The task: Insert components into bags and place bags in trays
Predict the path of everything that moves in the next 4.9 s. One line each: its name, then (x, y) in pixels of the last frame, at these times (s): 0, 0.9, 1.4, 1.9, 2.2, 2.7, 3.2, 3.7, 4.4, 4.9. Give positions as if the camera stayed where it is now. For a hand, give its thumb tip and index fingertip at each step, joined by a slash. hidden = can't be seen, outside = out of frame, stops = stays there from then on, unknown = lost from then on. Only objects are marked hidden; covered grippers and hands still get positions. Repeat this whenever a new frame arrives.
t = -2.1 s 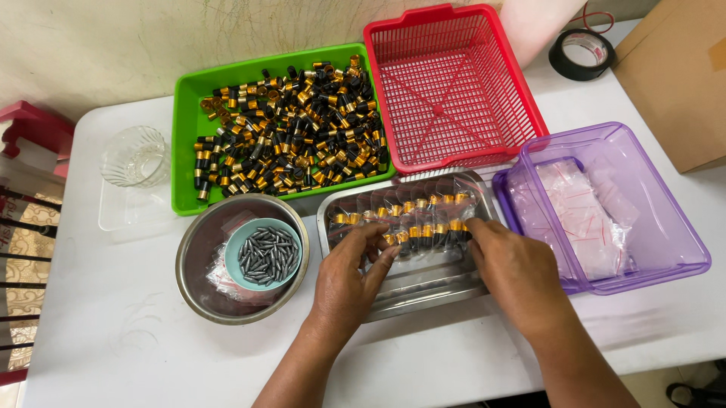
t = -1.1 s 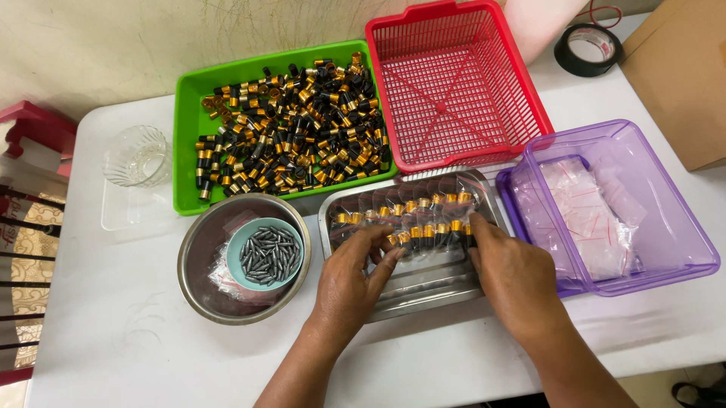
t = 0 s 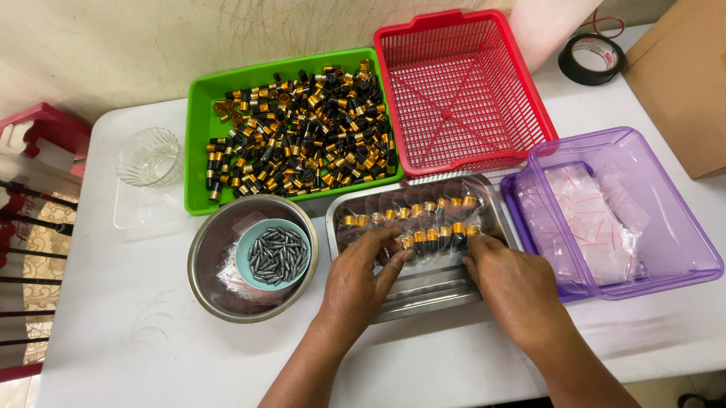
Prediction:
left hand: (407, 256)/(398, 235) (405, 254)/(400, 234) (394, 257)/(396, 247) (397, 260)/(401, 250) (396, 262)/(405, 254) (401, 260)/(400, 257) (397, 276)/(400, 267) (386, 240)/(385, 241) (337, 161)/(352, 141) (305, 132)/(317, 123)
right hand: (469, 263)/(476, 256) (452, 238)/(459, 242) (392, 258)/(410, 269) (395, 269)/(411, 275) (398, 268)/(411, 276) (400, 268)/(421, 280) (396, 262)/(420, 277) (395, 264)/(420, 279) (387, 268)/(415, 283) (388, 268)/(414, 283)

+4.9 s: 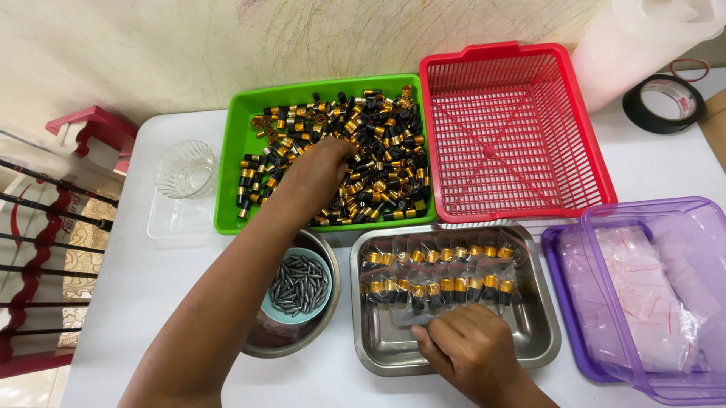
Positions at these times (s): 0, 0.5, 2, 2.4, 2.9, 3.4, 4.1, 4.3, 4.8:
black and gold cylindrical cap: hidden hidden hidden hidden (348, 118) (377, 230) (436, 313) (445, 322) (537, 311)
left hand: (343, 163)/(355, 153) (330, 168)/(316, 141) (322, 163)/(321, 139) (301, 117)/(322, 93) (347, 128)/(347, 116) (375, 242)/(381, 222) (437, 332)/(442, 296) (446, 342)/(444, 299) (421, 325)/(415, 290)
right hand: (416, 328)/(442, 347) (418, 328)/(445, 347) (414, 330)/(443, 348) (414, 330)/(442, 346) (413, 330)/(443, 347) (432, 331)/(454, 349) (436, 330)/(442, 297) (444, 337)/(447, 308) (538, 335)/(547, 306)

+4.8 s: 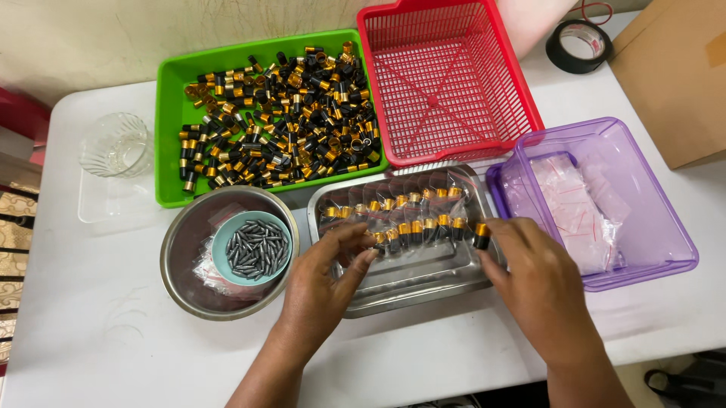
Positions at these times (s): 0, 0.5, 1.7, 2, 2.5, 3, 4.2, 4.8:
black and gold cylindrical cap: (481, 235) (478, 229) (475, 291) stops
left hand: (375, 257)/(367, 227) (454, 307)/(463, 287) (371, 291)/(347, 264) (343, 270)/(335, 256) (357, 269)/(355, 253) (378, 273)/(376, 252) (412, 268)/(417, 243) (426, 263)/(430, 239)
right hand: (484, 256)/(489, 228) (477, 247)/(490, 220) (463, 301)/(484, 276) (463, 301)/(484, 276) (463, 302)/(482, 277) stops

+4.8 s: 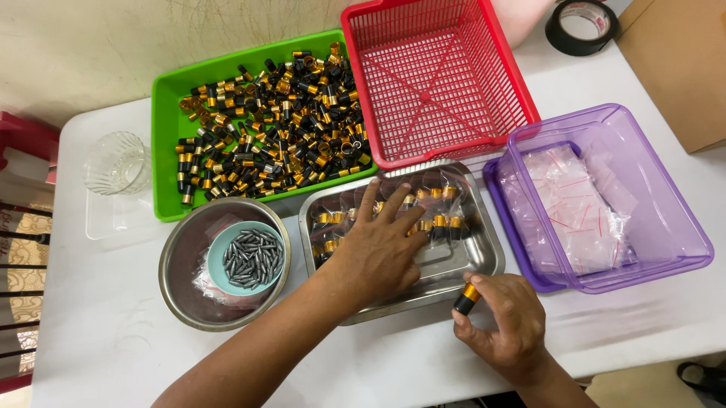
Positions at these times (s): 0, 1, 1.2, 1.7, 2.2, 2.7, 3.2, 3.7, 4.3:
black and gold cylindrical cap: (466, 298) (470, 296) (473, 297) (474, 288) (406, 277) (397, 274) (421, 242) (429, 227) (450, 228)
left hand: (417, 266)/(422, 241) (454, 218)/(457, 215) (452, 247)/(453, 197) (295, 264)/(283, 240) (364, 313)/(371, 305) (384, 290)/(386, 281) (376, 287)/(377, 282) (400, 313)/(374, 319) (184, 261)/(200, 246)
right hand: (457, 311)/(474, 283) (459, 310)/(477, 282) (461, 310)/(480, 282) (463, 299)/(487, 277) (408, 298)/(403, 268) (400, 295)/(395, 270) (419, 266)/(416, 219) (436, 229)/(417, 213) (446, 231)/(435, 218)

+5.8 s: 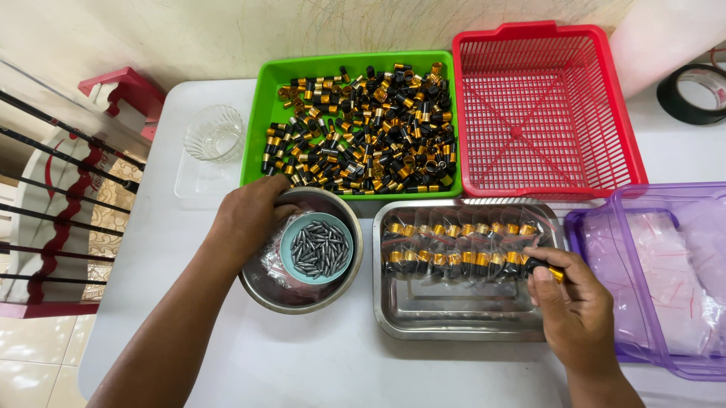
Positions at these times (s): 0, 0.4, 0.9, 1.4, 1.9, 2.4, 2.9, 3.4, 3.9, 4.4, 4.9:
black and gold cylindrical cap: (543, 270) (542, 270) (543, 271) (525, 272) (511, 266) (528, 264) (511, 262) (514, 270) (503, 261) (520, 258) (515, 260)
small clear zip bag: (284, 215) (282, 211) (278, 214) (250, 209) (459, 270) (477, 263) (463, 264) (462, 264) (465, 277) (458, 280) (459, 281)
left hand: (299, 209)/(282, 201) (284, 209)/(269, 197) (276, 211)/(275, 204) (246, 194)/(245, 177) (454, 261)/(449, 225) (446, 271)/(445, 266) (433, 255)/(430, 251) (440, 260)/(427, 238) (471, 296)/(455, 263) (470, 294)/(456, 255) (472, 298)/(458, 252)
right hand: (539, 275)/(528, 254) (538, 274)/(528, 254) (539, 275)/(529, 254) (516, 282)/(523, 263) (483, 260)/(471, 247) (501, 267)/(495, 271) (487, 257)/(477, 253) (486, 254)/(488, 284) (513, 260)/(486, 253) (508, 260)/(498, 254) (504, 260)/(492, 251)

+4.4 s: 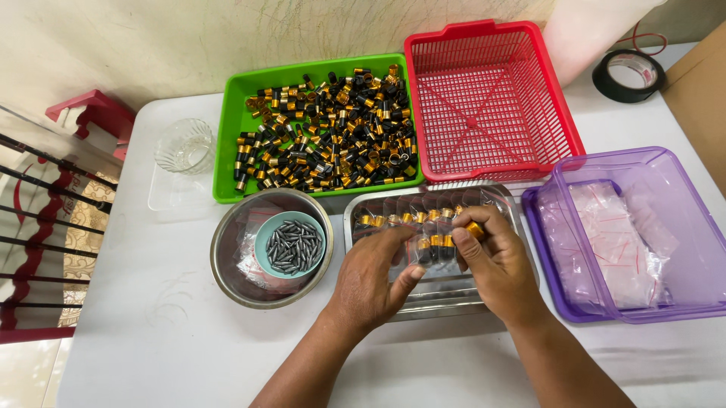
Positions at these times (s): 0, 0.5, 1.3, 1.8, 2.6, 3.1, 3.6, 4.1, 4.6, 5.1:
black and gold cylindrical cap: (472, 230) (468, 232) (429, 250) (416, 254) (416, 243) (412, 236) (408, 243) (425, 258) (424, 264) (419, 260)
small clear zip bag: (413, 252) (413, 252) (412, 256) (413, 254) (403, 245) (410, 236) (415, 242) (427, 246) (424, 250) (421, 248)
left hand: (427, 265)/(416, 235) (429, 268)/(417, 231) (437, 270)/(417, 234) (430, 263)/(414, 239) (426, 257)/(405, 217) (424, 246)/(420, 229) (428, 251)/(422, 234) (424, 250)/(423, 251) (429, 255)/(426, 243) (412, 245)/(412, 243)
right hand: (461, 233)/(453, 229) (458, 234)/(447, 227) (441, 259)/(438, 236) (418, 260)/(424, 250) (427, 252)/(430, 249) (430, 248)/(426, 250) (436, 243)/(426, 248) (450, 241)/(435, 246) (441, 250)/(430, 255) (440, 249)/(438, 245)

